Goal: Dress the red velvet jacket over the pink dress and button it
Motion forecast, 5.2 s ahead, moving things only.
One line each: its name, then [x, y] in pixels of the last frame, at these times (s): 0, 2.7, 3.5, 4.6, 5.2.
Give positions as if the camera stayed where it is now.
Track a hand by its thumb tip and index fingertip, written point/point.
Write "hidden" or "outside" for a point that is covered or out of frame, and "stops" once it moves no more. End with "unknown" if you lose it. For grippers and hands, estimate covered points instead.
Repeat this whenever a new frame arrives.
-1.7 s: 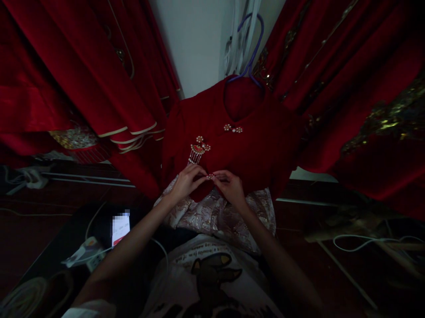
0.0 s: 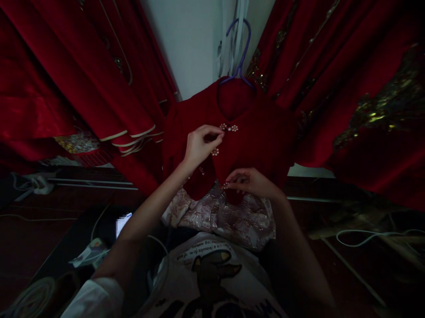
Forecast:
red velvet jacket: [227, 141] [178, 179] [275, 215] stops
pink brocade dress: [218, 212] [218, 212] [220, 189] [219, 203] [220, 199]
left hand: [225, 136]/[223, 135] [181, 156]/[179, 154] [194, 107]/[191, 106] [236, 145]/[234, 145] [232, 148]/[231, 148]

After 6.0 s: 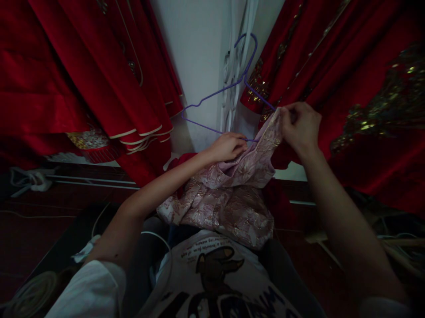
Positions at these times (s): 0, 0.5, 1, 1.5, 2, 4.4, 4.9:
red velvet jacket: [278, 203] [278, 203] [278, 203] [278, 203] [278, 203] [285, 160] [297, 163]
left hand: [245, 148]/[245, 150] [225, 127]/[226, 130] [171, 121]/[173, 126] [174, 111]/[175, 115] [170, 116]/[172, 120] [201, 130]/[197, 130] [189, 146]/[188, 146]
right hand: [285, 111]/[281, 112] [277, 112]/[272, 112] [283, 107]/[278, 108] stops

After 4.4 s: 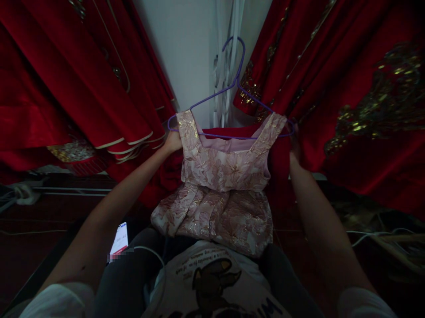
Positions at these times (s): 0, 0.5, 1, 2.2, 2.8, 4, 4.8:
red velvet jacket: [279, 168] [291, 170] [288, 169] [223, 145] [223, 152] [223, 159] [224, 160]
left hand: [194, 136]/[189, 135] [182, 153]/[180, 152] [176, 124]/[173, 125] [219, 132]/[216, 127] [219, 144]/[218, 136] [225, 145]/[223, 144] [226, 144]/[226, 144]

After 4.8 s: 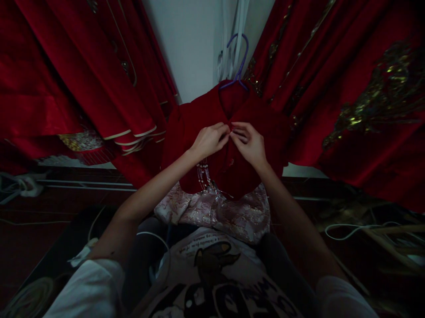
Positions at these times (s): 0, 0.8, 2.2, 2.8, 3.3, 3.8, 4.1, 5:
left hand: [228, 136]/[229, 136] [222, 143]/[229, 143] [204, 151]/[203, 143] [204, 149]/[204, 144] [203, 159]/[201, 151] [214, 176]/[211, 165] [207, 177]/[196, 164] [203, 171]/[199, 161]
right hand: [231, 138]/[233, 123] [235, 162]/[242, 155] [211, 145]/[210, 142] [208, 146]/[208, 142] [214, 161]/[211, 156] [215, 174]/[215, 171] [217, 173]/[218, 171] [225, 173]/[224, 171]

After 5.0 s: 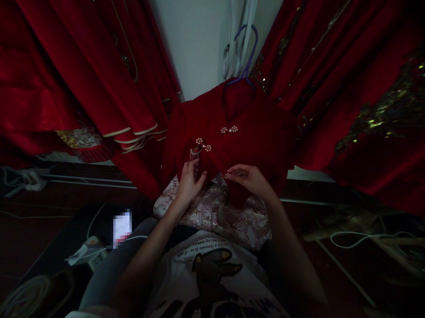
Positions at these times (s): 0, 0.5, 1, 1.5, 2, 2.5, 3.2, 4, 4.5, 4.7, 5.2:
left hand: [205, 172]/[201, 162] [198, 176]/[200, 168] [203, 175]/[202, 170] [203, 176]/[204, 172] [184, 157]/[185, 152] [203, 174]/[205, 169] [204, 174]/[205, 169] [206, 172]/[204, 171] [206, 174]/[204, 172] [208, 175]/[205, 174] [208, 175]/[208, 172]
right hand: [228, 176]/[227, 173] [218, 177]/[219, 174] [209, 172]/[209, 170] [208, 171]/[207, 170] [225, 169]/[223, 167] [211, 178]/[210, 168] [212, 177]/[211, 170] [211, 178]/[211, 173] [211, 179]/[212, 174] stops

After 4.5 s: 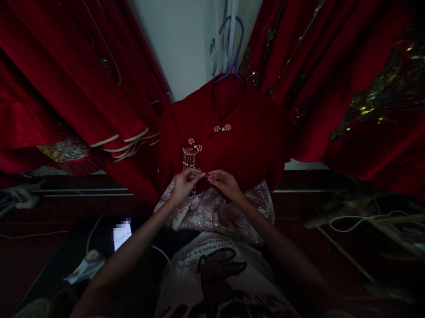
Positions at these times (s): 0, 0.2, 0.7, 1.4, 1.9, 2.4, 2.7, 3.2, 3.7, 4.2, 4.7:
left hand: [203, 175]/[201, 174] [205, 177]/[202, 175] [206, 177]/[205, 174] [207, 178]/[202, 177] [201, 165]/[201, 163] [198, 147]/[199, 146] [198, 147]/[199, 147] [206, 135]/[208, 142] [226, 131]/[225, 128] [228, 126]/[224, 126] [197, 113]/[200, 87]
right hand: [208, 180]/[209, 175] [208, 180]/[211, 175] [209, 178]/[212, 176] [209, 179]/[211, 176] [212, 179]/[214, 175] [218, 180]/[219, 176] [216, 181]/[217, 178] [226, 185]/[226, 181] [234, 187]/[232, 183] [236, 173]/[232, 170] [221, 131]/[239, 119]

